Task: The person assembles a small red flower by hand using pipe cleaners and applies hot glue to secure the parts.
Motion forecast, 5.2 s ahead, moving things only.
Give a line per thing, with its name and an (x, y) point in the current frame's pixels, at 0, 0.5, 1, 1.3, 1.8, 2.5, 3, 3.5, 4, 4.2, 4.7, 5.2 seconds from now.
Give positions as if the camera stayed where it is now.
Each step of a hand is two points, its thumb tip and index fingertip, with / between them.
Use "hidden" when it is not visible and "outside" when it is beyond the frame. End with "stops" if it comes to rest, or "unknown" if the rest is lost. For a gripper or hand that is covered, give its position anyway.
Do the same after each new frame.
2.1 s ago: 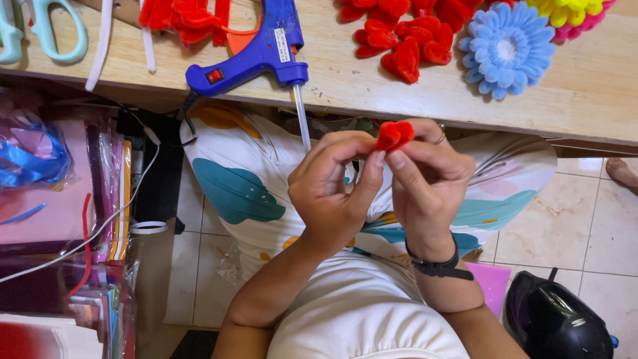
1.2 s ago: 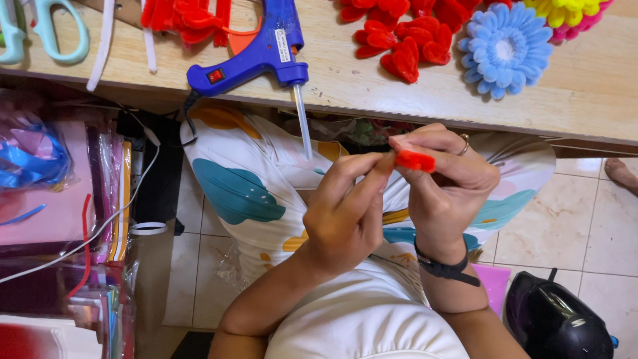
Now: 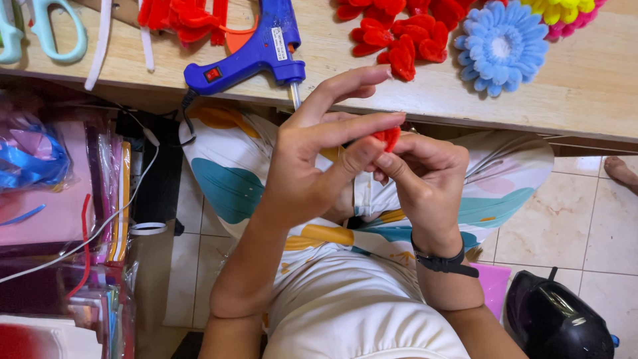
small red pipe cleaner flower: (389, 138) (384, 145) (387, 145) (396, 161) (397, 160) (386, 146) (393, 150) (383, 138) (389, 132) (394, 120) (403, 123) (404, 121)
left hand: (376, 143)/(399, 119) (363, 135)/(404, 122) (362, 137)/(386, 120) (379, 157)/(381, 160) (380, 151)/(385, 146) (362, 150)/(417, 144) (355, 159)/(416, 158) (395, 152)/(401, 139) (397, 129)/(391, 162) (402, 133)/(401, 148) (414, 135)/(416, 139) (400, 116)/(402, 160)
right hand: (376, 153)/(376, 161) (375, 149)/(378, 159) (379, 151)/(376, 153) (384, 165)/(377, 167) (385, 166)/(379, 168) (387, 156)/(392, 173) (392, 151)/(384, 156) (384, 154)/(379, 150) (400, 166)/(371, 168) (398, 152)/(377, 150) (410, 150)/(390, 156) (402, 144)/(395, 171)

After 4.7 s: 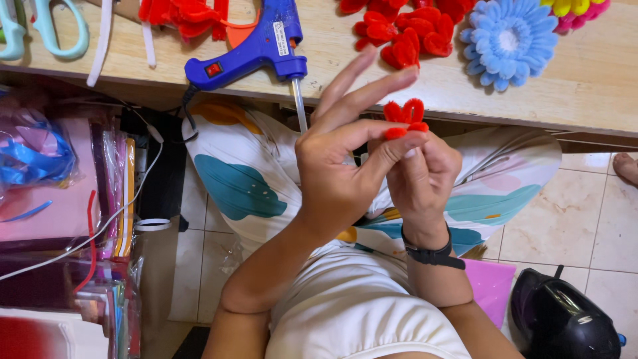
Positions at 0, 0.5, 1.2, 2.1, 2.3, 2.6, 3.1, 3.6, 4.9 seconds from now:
small red pipe cleaner flower: (405, 118) (406, 116) (391, 114) (414, 126) (414, 138) (420, 136) (399, 132) (408, 139) (407, 129)
left hand: (416, 129)/(418, 134) (401, 109)/(404, 155) (406, 115)/(401, 146) (408, 124)/(406, 164) (412, 121)/(407, 171) (418, 121)/(423, 132) (392, 145)/(393, 133) (391, 160)/(401, 139) (395, 155)/(399, 152)
right hand: (412, 145)/(392, 152) (404, 139)/(396, 167) (398, 140)/(391, 138) (405, 150)/(390, 162) (406, 157)/(391, 170) (408, 158)/(393, 175) (405, 162)/(413, 128) (415, 151)/(427, 138) (406, 137)/(401, 141)

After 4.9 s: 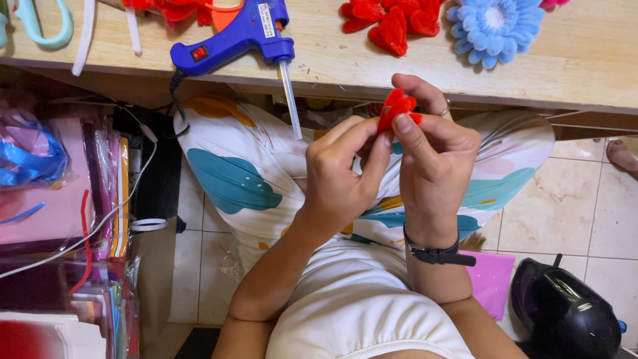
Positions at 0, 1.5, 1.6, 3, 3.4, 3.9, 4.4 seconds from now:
small red pipe cleaner flower: (397, 109) (378, 122) (378, 117) (382, 110) (396, 109) (391, 110) (394, 116)
left hand: (385, 134)/(390, 132) (398, 116)/(387, 126) (390, 111)/(382, 127) (372, 109)/(370, 111) (390, 116)/(389, 120) (384, 111)/(380, 131) (395, 121)/(388, 141)
right hand: (396, 117)/(391, 122) (380, 138)/(383, 134) (378, 140)/(385, 132) (384, 145)/(385, 117) (393, 132)/(381, 150) (390, 131)/(387, 160) (402, 133)/(390, 148)

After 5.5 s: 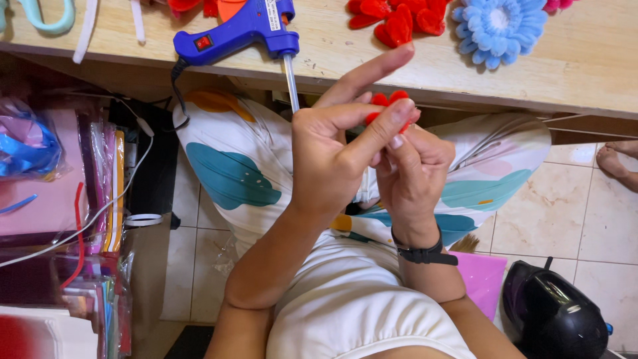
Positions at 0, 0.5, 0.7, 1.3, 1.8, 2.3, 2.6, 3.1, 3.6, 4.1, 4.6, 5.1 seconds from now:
small red pipe cleaner flower: (391, 108) (404, 112) (395, 105) (406, 112) (404, 131) (400, 142) (398, 139) (394, 115) (392, 112) (402, 113) (405, 115) (406, 117)
left hand: (408, 109)/(420, 121) (398, 104)/(392, 160) (408, 115)/(420, 121) (391, 119)/(399, 133) (397, 111)/(399, 98) (393, 122)/(400, 124) (384, 115)/(385, 125) (405, 119)/(409, 130) (406, 113)/(400, 149) (387, 114)/(400, 122) (391, 115)/(406, 117) (391, 129)/(395, 131)
right hand: (395, 136)/(380, 163) (395, 133)/(393, 168) (395, 134)/(385, 160) (398, 135)/(390, 164) (399, 147)/(379, 157) (395, 156)/(378, 164) (392, 152)/(374, 160) (401, 148)/(385, 165) (398, 139)/(383, 166) (395, 137)/(379, 147) (396, 139)/(390, 158) (401, 137)/(402, 170)

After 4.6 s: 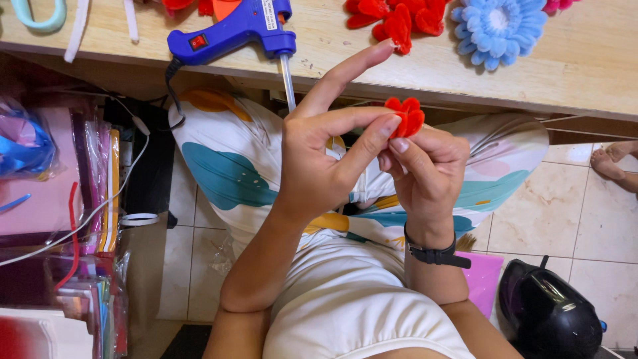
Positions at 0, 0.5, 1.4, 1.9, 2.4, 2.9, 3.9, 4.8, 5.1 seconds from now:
small red pipe cleaner flower: (405, 116) (406, 118) (407, 127) (409, 146) (410, 171) (407, 157) (413, 119) (435, 57) (435, 57)
left hand: (391, 116)/(406, 118) (391, 131)/(394, 132) (417, 116)/(419, 128) (409, 126)/(413, 138) (407, 139)/(436, 155) (403, 137)/(418, 141) (408, 103)/(419, 108) (426, 25)/(429, 16) (405, 87)/(416, 82)
right hand: (395, 139)/(389, 159) (400, 138)/(401, 171) (391, 152)/(383, 176) (399, 164)/(385, 171) (408, 187)/(391, 194) (405, 178)/(383, 184) (397, 135)/(392, 160) (404, 118)/(399, 115) (413, 109)/(424, 80)

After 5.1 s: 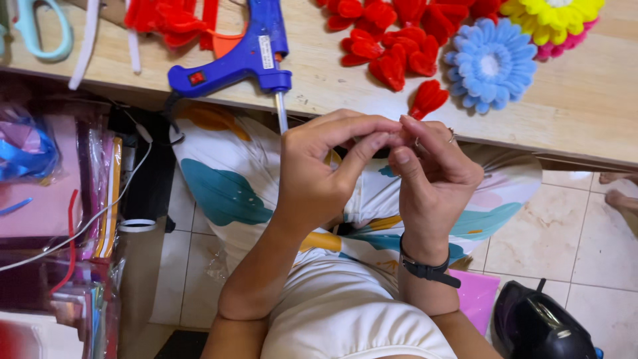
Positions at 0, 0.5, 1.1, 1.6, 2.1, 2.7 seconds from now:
red pipe cleaner petal piece: (180, 22) (180, 22) (180, 22) (180, 22) (179, 27) (345, 75)
left hand: (385, 134)/(397, 128) (348, 149)/(350, 125) (362, 189)/(349, 137) (306, 185)/(299, 147) (162, 29)/(152, 20) (318, 53)/(320, 83)
right hand: (396, 149)/(408, 120) (379, 138)/(378, 138) (370, 190)/(372, 181) (309, 171)/(317, 169) (311, 147)/(313, 170) (385, 142)/(377, 162)

